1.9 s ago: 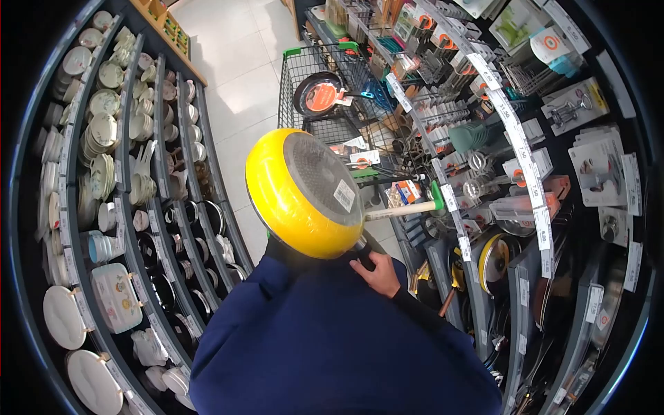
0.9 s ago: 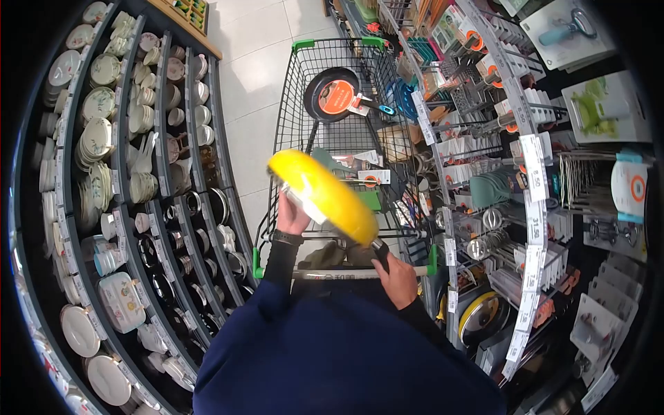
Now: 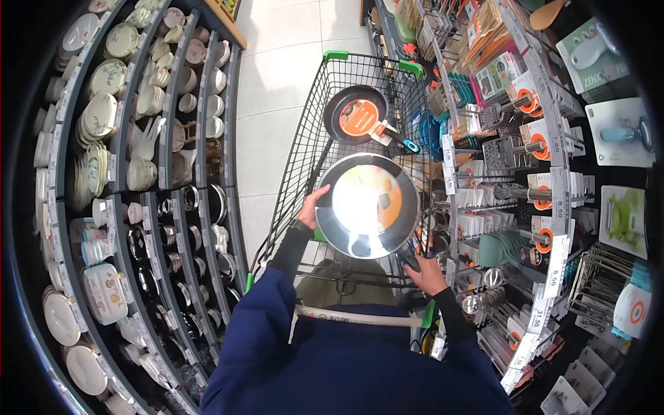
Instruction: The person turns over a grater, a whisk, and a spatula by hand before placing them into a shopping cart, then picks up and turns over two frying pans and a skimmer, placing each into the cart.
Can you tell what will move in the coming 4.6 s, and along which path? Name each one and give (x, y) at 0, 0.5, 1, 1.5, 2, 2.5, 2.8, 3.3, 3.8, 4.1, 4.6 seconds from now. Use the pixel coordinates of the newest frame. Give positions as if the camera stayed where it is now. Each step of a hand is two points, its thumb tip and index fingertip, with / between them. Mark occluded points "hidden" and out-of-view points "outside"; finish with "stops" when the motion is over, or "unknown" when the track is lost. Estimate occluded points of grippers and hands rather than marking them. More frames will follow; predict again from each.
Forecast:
yellow frying pan with glass lid: (366, 205) (359, 181) (357, 149) (351, 118) (354, 111) (353, 114) (353, 114) (316, 113) stops
wire shopping cart with green trim: (355, 192) (355, 192) (355, 192) (355, 192) (355, 192) (355, 192) (355, 192) (355, 192) (356, 196) (356, 208) (353, 210)
left hand: (327, 186)/(339, 186) (290, 172)/(276, 164) (290, 177)/(284, 176) (290, 175)/(284, 175) (291, 175)/(284, 176) (291, 174)/(284, 176) (293, 175)/(286, 178) (292, 178)/(286, 180) (286, 194)/(282, 194) (282, 215)/(281, 211) (276, 222)/(276, 216)
right hand: (407, 265)/(415, 263) (416, 211)/(421, 205) (410, 140)/(411, 139) (397, 104)/(397, 103) (398, 97)/(398, 95) (394, 94)/(394, 94) (389, 88)/(391, 90) (382, 156)/(381, 148) (404, 300)/(405, 295) (406, 322)/(405, 318) (410, 315)/(411, 315)

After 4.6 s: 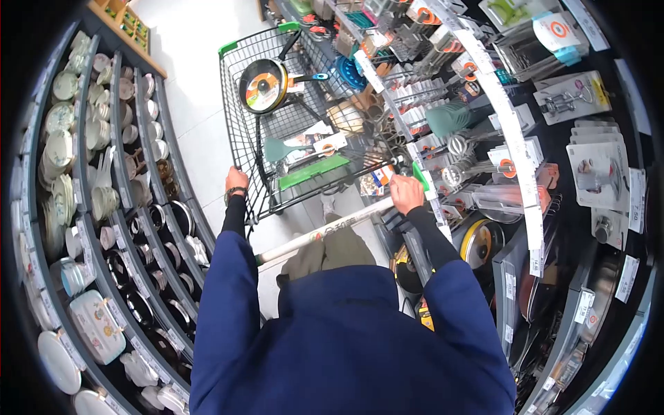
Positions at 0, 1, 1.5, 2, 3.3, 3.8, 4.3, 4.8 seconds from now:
wire shopping cart with green trim: (303, 133) (285, 130) (285, 134) (284, 128) (282, 122) stops
steel skimmer with white and orange card: (309, 154) (309, 154) (309, 154) (299, 146) (294, 128) (357, 147) (427, 202) (431, 199)
left hand: (239, 170)/(237, 168) (276, 167)/(274, 169) (275, 169)/(271, 168) (269, 158)/(263, 160) (250, 140)/(244, 143) (296, 152)/(293, 153) (384, 214)/(382, 214) (393, 221)/(390, 222)
right hand: (394, 183)/(396, 185) (338, 144)/(342, 144) (304, 157)/(305, 153) (303, 142)/(306, 142) (329, 114)/(345, 112) (423, 124)/(412, 119) (496, 187)/(491, 175) (498, 186)/(494, 176)

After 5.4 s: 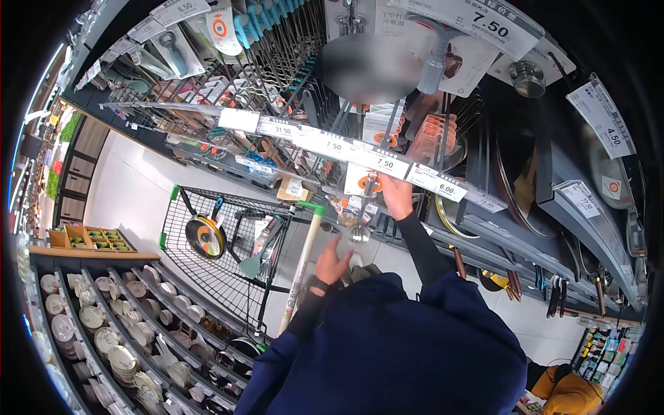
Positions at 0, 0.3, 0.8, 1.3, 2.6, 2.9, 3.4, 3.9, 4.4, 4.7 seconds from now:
wire shopping cart with green trim: (239, 254) (239, 254) (239, 254) (239, 254) (239, 254) (239, 254) (242, 250) (228, 247) (204, 243) (195, 240)
steel skimmer with white and orange card: (363, 201) (369, 201) (364, 197) (369, 189) (373, 169) stops
left hand: (349, 249)/(339, 237) (354, 187)/(341, 169) (355, 172)/(357, 172) (359, 151)/(361, 147) (311, 247)/(301, 234) (295, 278)/(272, 265) (284, 318)/(259, 307) (265, 310)/(236, 295) (232, 293)/(205, 281) (216, 285)/(196, 277)
right hand: (377, 170)/(376, 162) (374, 170)/(373, 163) (378, 178)/(381, 165) (386, 160)/(389, 149) (361, 246)/(361, 243) (313, 262)/(313, 260) (282, 249)/(281, 244) (262, 248)/(261, 243) (232, 236)/(232, 234) (225, 232)/(226, 231)

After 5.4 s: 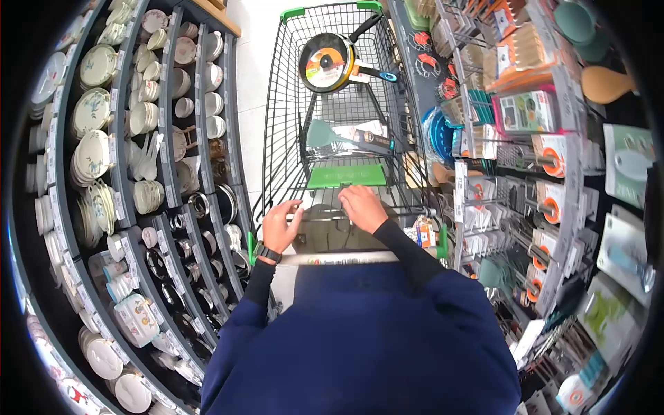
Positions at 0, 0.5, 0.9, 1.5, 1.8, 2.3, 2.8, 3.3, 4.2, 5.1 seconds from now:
green silicone spatula with dark label: (347, 139) (347, 139) (349, 145) (348, 146) (343, 146) (369, 156) (429, 266) (451, 300) (469, 294) (488, 278)
left hand: (302, 210)/(300, 201) (335, 158)/(336, 151) (347, 140)/(349, 135) (350, 140)/(352, 134) (341, 142)/(343, 137) (357, 174)/(360, 166) (423, 309)/(436, 292) (487, 340)/(491, 334) (510, 330)/(511, 328) (515, 298)/(524, 296)
right hand: (345, 199)/(347, 199) (348, 168)/(349, 168) (368, 146)/(367, 152) (366, 147)/(366, 152) (369, 139)/(366, 148) (411, 160)/(404, 160) (477, 303)/(476, 294) (476, 342)/(477, 333) (496, 344)/(496, 332) (495, 311)/(507, 308)

